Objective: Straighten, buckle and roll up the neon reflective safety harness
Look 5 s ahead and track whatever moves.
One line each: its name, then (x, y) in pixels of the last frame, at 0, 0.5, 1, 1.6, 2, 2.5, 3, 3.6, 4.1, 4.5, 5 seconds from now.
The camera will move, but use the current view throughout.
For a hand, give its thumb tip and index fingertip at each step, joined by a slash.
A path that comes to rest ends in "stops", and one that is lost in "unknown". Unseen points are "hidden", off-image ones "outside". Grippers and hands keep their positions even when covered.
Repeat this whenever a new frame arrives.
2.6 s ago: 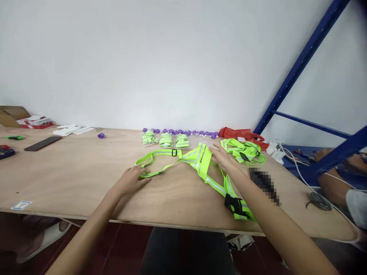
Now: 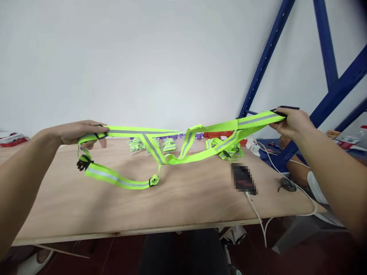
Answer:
neon reflective safety harness: (175, 153) (170, 147) (164, 184) (173, 182) (165, 177) (168, 175) (170, 176) (170, 175) (171, 176) (172, 176) (168, 179)
left hand: (111, 129)/(107, 138) (123, 105)/(115, 113) (120, 191)/(110, 191) (174, 187)/(176, 184) (207, 212)/(215, 196) (214, 184)/(210, 187) (207, 186)/(203, 182) (157, 193)/(155, 188) (151, 200)/(160, 199) (162, 198)/(163, 200) (159, 204)/(162, 191)
right hand: (273, 111)/(268, 115) (236, 114)/(238, 122) (228, 164)/(230, 163) (231, 178)/(226, 173) (232, 180)/(222, 174) (219, 193)/(209, 184) (223, 196)/(215, 186) (205, 191)/(198, 184) (191, 193)/(187, 188) (217, 200)/(210, 190) (234, 175)/(227, 170)

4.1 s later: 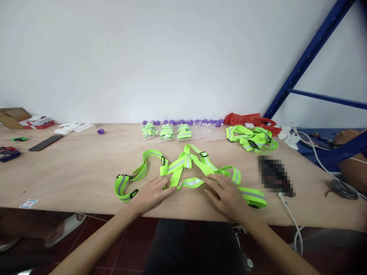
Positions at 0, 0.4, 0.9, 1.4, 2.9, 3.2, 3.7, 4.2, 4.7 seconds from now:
neon reflective safety harness: (186, 166) (187, 166) (183, 169) (181, 168) (182, 169) (182, 171) (181, 175) (184, 172) (189, 174)
left hand: (165, 189)/(174, 189) (176, 188)/(177, 190) (173, 194)/(176, 180) (166, 191)/(168, 179) (175, 187)/(176, 186) (162, 182)/(166, 183) (184, 190)/(169, 194) (173, 187)/(175, 194) (178, 205)/(181, 196)
right hand: (210, 187)/(205, 180) (239, 196)/(230, 185) (265, 171)/(254, 163) (243, 156)/(246, 150) (211, 191)/(212, 183) (212, 190)/(212, 183) (212, 190)/(212, 183) (222, 188)/(224, 189) (234, 196)/(232, 190)

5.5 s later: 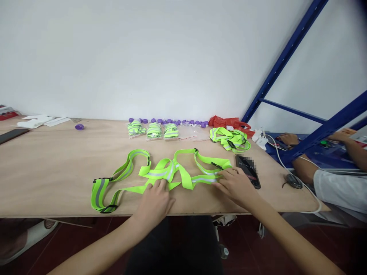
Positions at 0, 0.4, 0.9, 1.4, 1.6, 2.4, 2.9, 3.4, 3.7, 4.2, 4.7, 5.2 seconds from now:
left hand: (173, 198)/(169, 191) (184, 203)/(184, 191) (187, 202)/(185, 189) (183, 205)/(181, 191) (181, 201)/(179, 186) (200, 185)/(201, 184) (196, 178)/(195, 177) (196, 189)/(202, 196) (193, 186)/(198, 192) (202, 192)/(208, 187) (166, 200)/(168, 186) (113, 178)/(106, 179)
right hand: (213, 182)/(218, 186) (211, 188)/(209, 182) (226, 175)/(230, 173) (242, 178)/(242, 173) (237, 190)/(241, 186) (229, 197)/(216, 185) (225, 203)/(221, 187) (225, 186)/(206, 172) (223, 191)/(214, 178) (232, 180)/(219, 176) (218, 185)/(208, 179) (180, 199)/(172, 186)

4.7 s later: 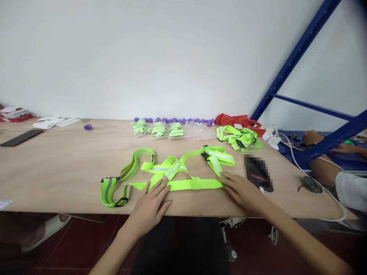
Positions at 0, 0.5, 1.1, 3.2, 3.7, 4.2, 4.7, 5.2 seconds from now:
neon reflective safety harness: (177, 169) (177, 170) (186, 167) (183, 164) (186, 168) (183, 172) stops
left hand: (172, 201)/(174, 187) (120, 178)/(114, 177) (115, 161)/(108, 156) (190, 204)/(189, 187) (179, 200)/(178, 181) (173, 196)/(172, 181) (197, 201)/(198, 186) (199, 199)/(203, 187)
right hand: (227, 187)/(216, 181) (186, 201)/(178, 186) (189, 201)/(184, 192) (194, 136)/(191, 140) (222, 185)/(211, 179) (224, 188)/(221, 187) (204, 175)/(204, 180) (204, 174)/(206, 177)

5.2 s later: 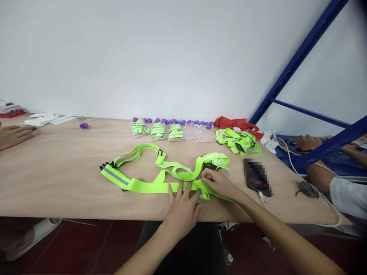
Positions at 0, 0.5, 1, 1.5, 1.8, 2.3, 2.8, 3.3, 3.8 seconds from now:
neon reflective safety harness: (180, 175) (182, 176) (184, 178) (184, 175) (185, 178) (183, 179) (183, 183) (182, 166) (184, 161)
left hand: (198, 204)/(202, 191) (199, 201)/(203, 203) (193, 204)/(196, 208) (189, 189)/(189, 193) (178, 169)/(183, 169) (179, 167)/(180, 167) (186, 182)/(182, 178) (183, 147)/(178, 147) (183, 138)/(176, 137)
right hand: (203, 178)/(205, 181) (205, 178)/(205, 180) (206, 179)/(203, 180) (201, 198)/(200, 188) (205, 190)/(201, 192) (206, 191)/(199, 191) (206, 190)/(203, 193) (210, 194)/(211, 202) (214, 195)/(213, 186)

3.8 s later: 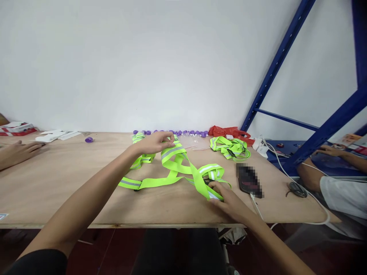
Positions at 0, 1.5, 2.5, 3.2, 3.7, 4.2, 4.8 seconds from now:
neon reflective safety harness: (179, 167) (188, 171) (176, 147) (183, 122) (176, 135) (179, 126) (171, 136)
left hand: (176, 145)/(171, 145) (200, 153)/(195, 157) (111, 100)/(108, 101) (116, 100)/(117, 105) (111, 99)/(107, 105) (125, 119)/(111, 120) (113, 112)/(99, 116)
right hand: (208, 198)/(207, 189) (210, 153)/(207, 153) (286, 97)/(292, 104) (268, 98)/(281, 98) (251, 104)/(260, 112) (238, 119)/(250, 123) (236, 129)/(240, 133)

